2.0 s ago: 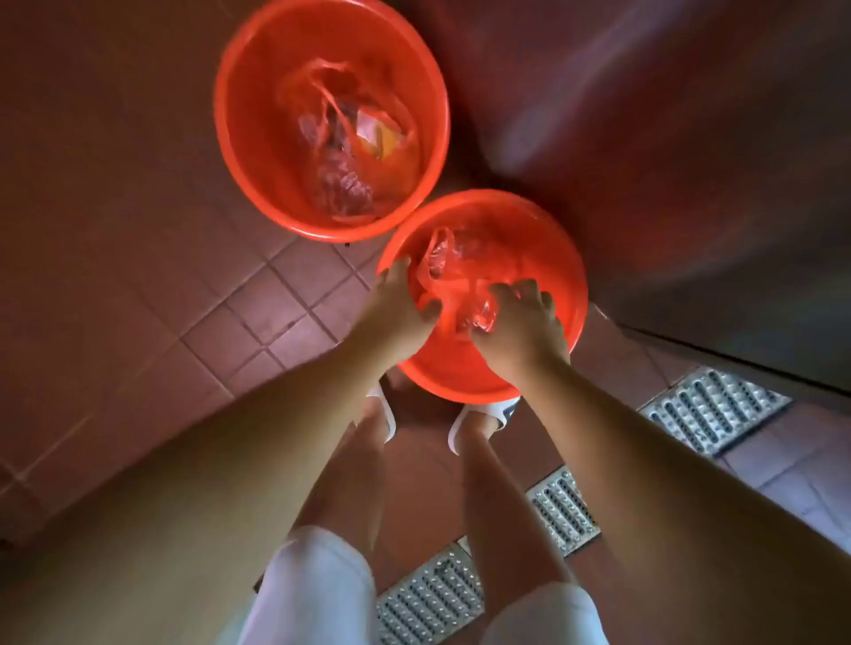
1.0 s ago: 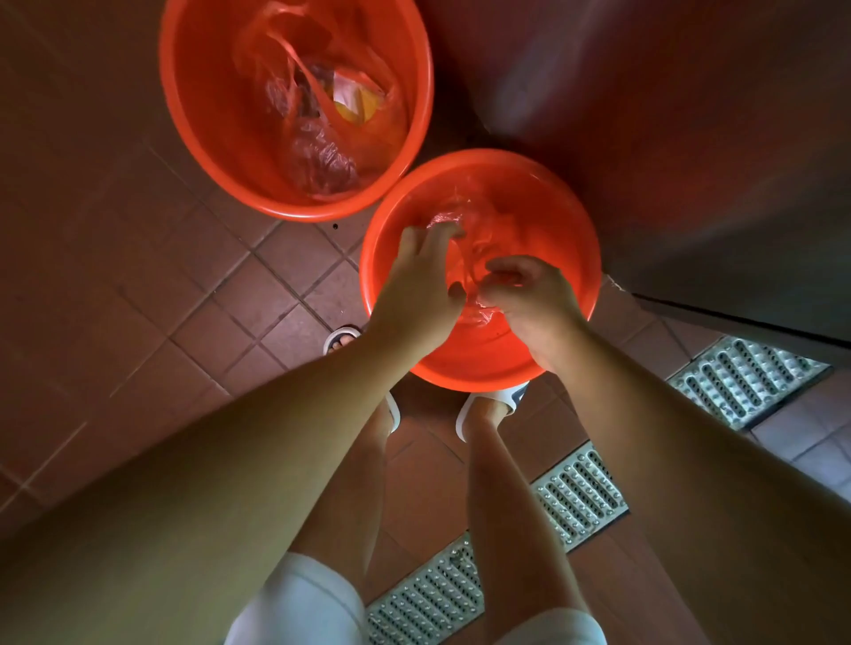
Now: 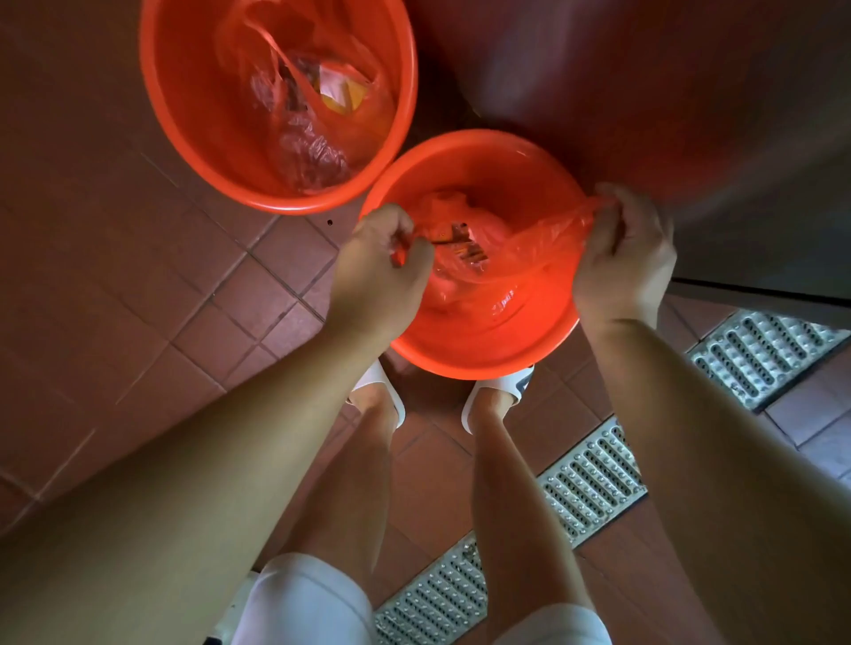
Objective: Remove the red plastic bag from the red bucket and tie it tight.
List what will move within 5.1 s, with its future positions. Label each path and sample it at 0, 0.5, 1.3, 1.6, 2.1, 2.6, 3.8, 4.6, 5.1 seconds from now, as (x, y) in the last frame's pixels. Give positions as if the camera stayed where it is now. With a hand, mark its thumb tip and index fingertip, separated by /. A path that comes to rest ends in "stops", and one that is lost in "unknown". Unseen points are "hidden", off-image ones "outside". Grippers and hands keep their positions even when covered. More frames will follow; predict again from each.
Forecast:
red plastic bag: (468, 253) (476, 256) (481, 263) (481, 277) (471, 247) (481, 273) (460, 261) (462, 265) (454, 252)
left hand: (417, 241)/(413, 250) (440, 222)/(435, 238) (478, 233)/(486, 224) (495, 240)/(507, 215) (491, 281)/(486, 284) (513, 267)/(511, 241) (384, 232)/(387, 242) (377, 238)/(384, 255) (486, 324)/(498, 310)
right hand: (617, 210)/(606, 189) (532, 227)/(515, 239) (479, 242)/(480, 278) (502, 237)/(485, 262) (517, 232)/(504, 248) (518, 257)/(509, 258) (552, 324)/(582, 353) (604, 331)/(603, 351) (496, 288)/(486, 294)

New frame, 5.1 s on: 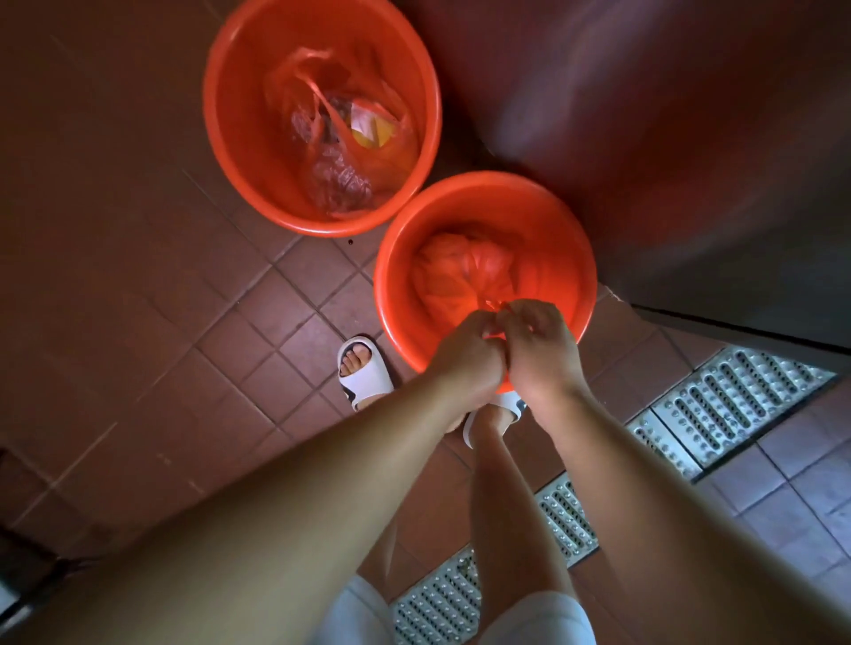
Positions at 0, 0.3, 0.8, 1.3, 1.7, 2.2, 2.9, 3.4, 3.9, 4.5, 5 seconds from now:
red plastic bag: (465, 277) (464, 273) (450, 271) (460, 251) stops
red plastic bag with wrappers: (340, 133) (340, 133) (340, 133) (340, 133) (340, 133) (338, 140) (356, 126) (344, 119) (348, 133) (349, 147) (351, 140)
right hand: (502, 312)/(493, 317) (493, 321)/(482, 322) (475, 292)/(478, 265) (291, 171)/(285, 171) (282, 117)/(304, 113) (296, 101)/(316, 68) (351, 87)/(351, 80) (301, 103)/(288, 101) (281, 124)/(318, 90) (326, 88)/(308, 116) (336, 102)/(340, 97)

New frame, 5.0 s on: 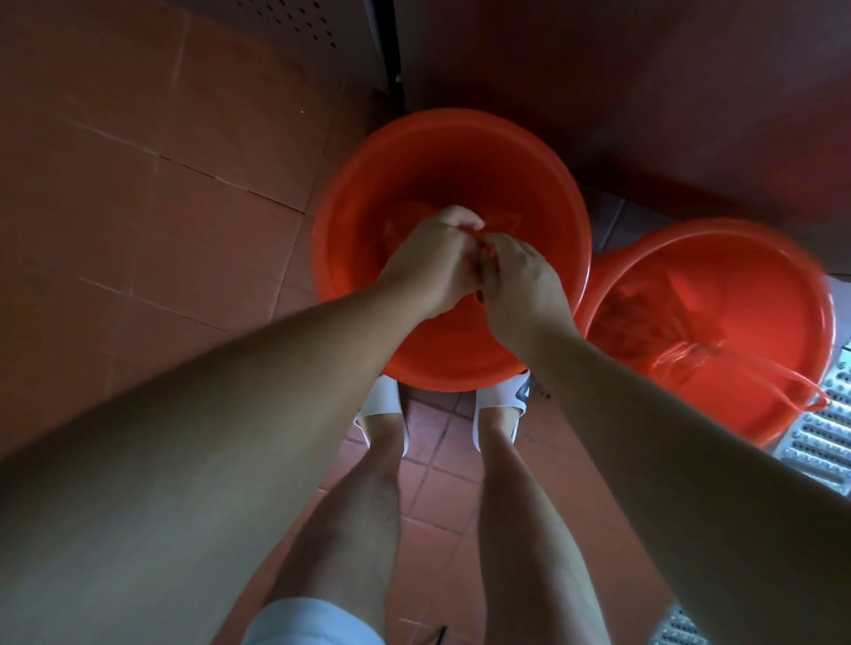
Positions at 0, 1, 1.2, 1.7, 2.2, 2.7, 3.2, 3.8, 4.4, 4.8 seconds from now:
red plastic bag with wrappers: (452, 253) (453, 263) (450, 264) (443, 265) (450, 261) (455, 268) (442, 270) (435, 274) (432, 261) (436, 263)
left hand: (472, 273)/(471, 270) (461, 269)/(457, 276) (451, 249)/(445, 251) (329, 239)/(330, 236) (422, 250)/(418, 255) (421, 225)/(424, 233) (407, 252)/(409, 263) (396, 249)/(405, 269) (425, 288)/(444, 302) (450, 294)/(450, 305)
right hand: (490, 255)/(479, 243) (480, 278)/(475, 272) (482, 264)/(470, 261) (607, 331)/(591, 351) (536, 274)/(525, 276) (495, 263)/(487, 287) (476, 285)/(473, 300) (471, 299)/(462, 302) (458, 304)/(447, 289) (457, 363)/(436, 315)

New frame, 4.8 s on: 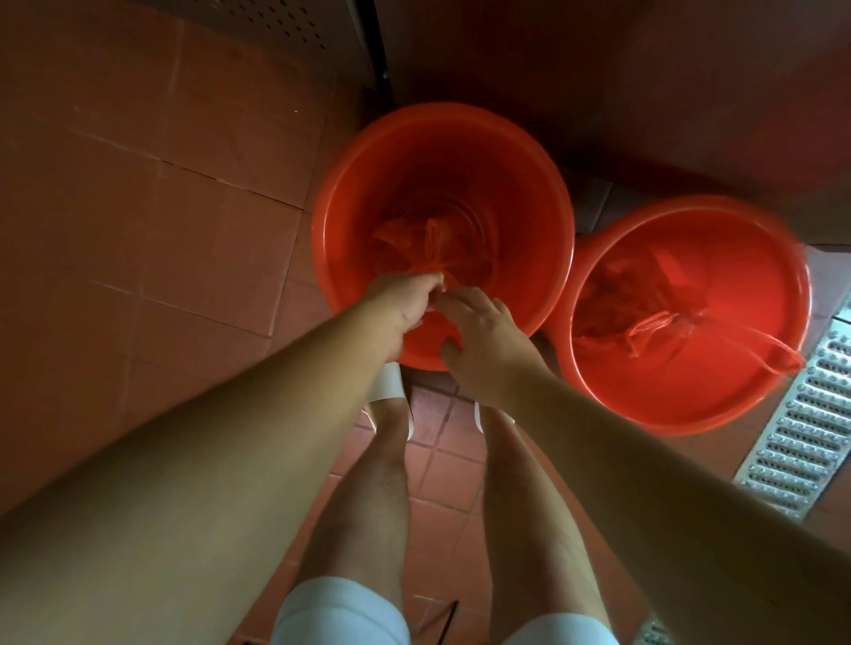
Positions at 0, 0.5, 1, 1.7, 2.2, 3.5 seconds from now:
red plastic bag with wrappers: (428, 250) (436, 264) (447, 273) (471, 268) (463, 272) (472, 282)
left hand: (442, 279)/(442, 288) (454, 281)/(459, 298) (455, 297)/(453, 313) (478, 297)/(476, 309) (467, 296)/(468, 310) (454, 273)/(459, 298)
right hand: (450, 342)/(429, 298) (577, 336)/(569, 311) (717, 355)/(730, 338) (755, 365)/(761, 354) (621, 355)/(633, 315) (780, 348)/(759, 351)

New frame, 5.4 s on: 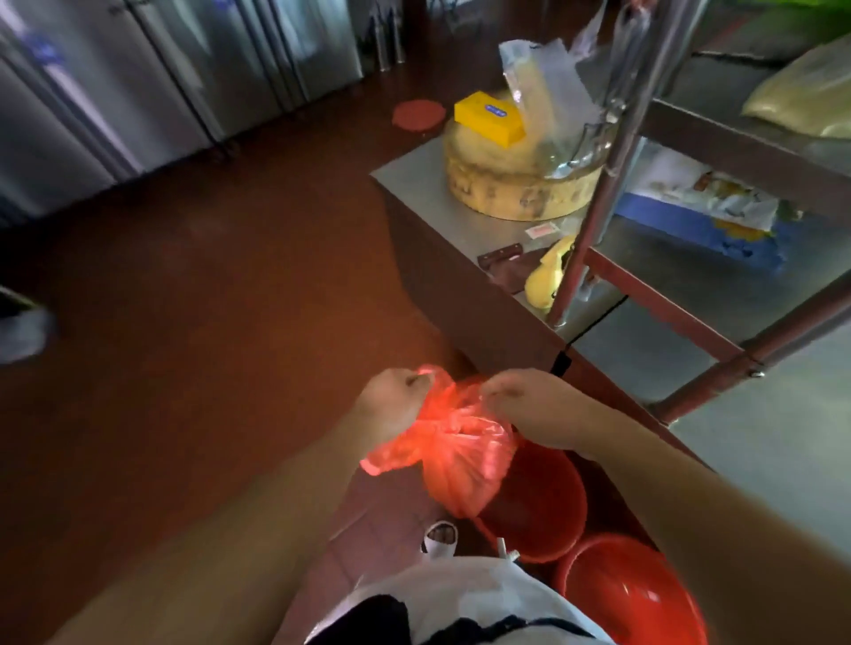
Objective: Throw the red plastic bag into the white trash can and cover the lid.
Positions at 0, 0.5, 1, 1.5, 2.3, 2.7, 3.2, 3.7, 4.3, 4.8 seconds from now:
red plastic bag: (468, 455) (251, 538) (18, 610) outside outside outside outside outside outside outside
red plastic bag with wrappers: (403, 432) (219, 471) (8, 536) outside outside outside outside outside outside outside
left hand: (426, 374)/(411, 408) (215, 430)/(187, 465) outside outside outside outside outside outside outside outside
right hand: (489, 401)/(484, 414) (309, 396)/(305, 398) (85, 404)/(97, 403) outside outside outside outside outside outside outside

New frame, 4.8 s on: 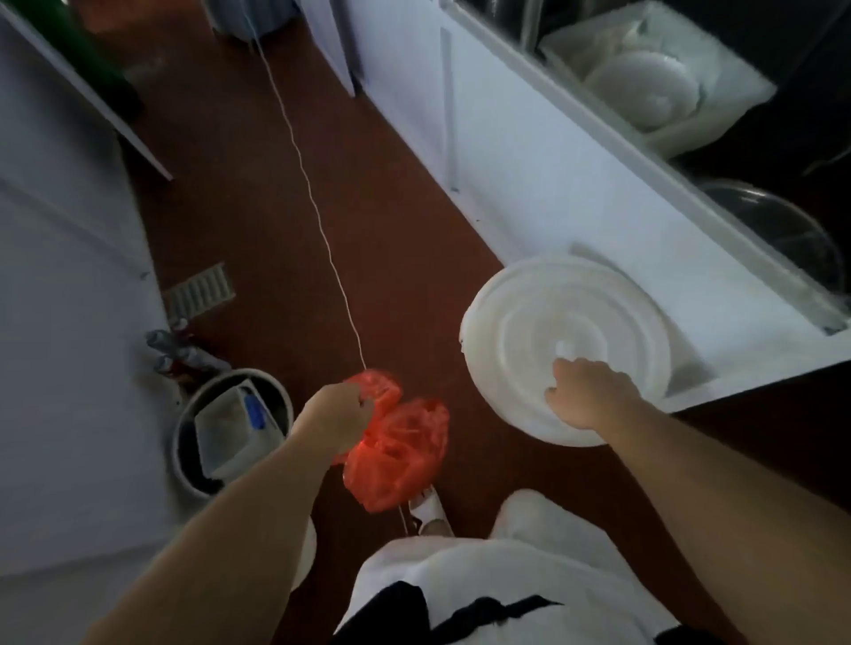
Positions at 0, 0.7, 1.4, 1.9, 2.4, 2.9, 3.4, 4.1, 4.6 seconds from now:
red plastic bag: (396, 455) (439, 347) (447, 353) (437, 337) (410, 297) (414, 271) (477, 270) (571, 307) (575, 349)
red plastic bag with wrappers: (372, 396) (411, 315) (427, 327) (419, 309) (396, 260) (392, 230) (444, 215) (574, 265) (592, 314)
white trash can lid: (565, 348) (565, 348) (570, 346) (571, 353) (592, 370) (641, 395) (679, 455) (647, 547) (580, 533)
left hand: (364, 399)/(355, 416) (402, 336)/(394, 340) (420, 348)/(412, 350) (410, 324)/(401, 327) (390, 270)/(379, 276) (409, 209)/(394, 215) (496, 170)/(471, 178) (602, 261)/(584, 261) (569, 317)/(566, 318)
right hand: (554, 383)/(560, 379) (558, 336)/(573, 331) (556, 341)/(582, 342) (562, 339)/(578, 344) (591, 329)/(611, 341) (643, 328)/(665, 346) (700, 379)/(718, 401) (719, 497)/(729, 535) (647, 506)/(641, 539)

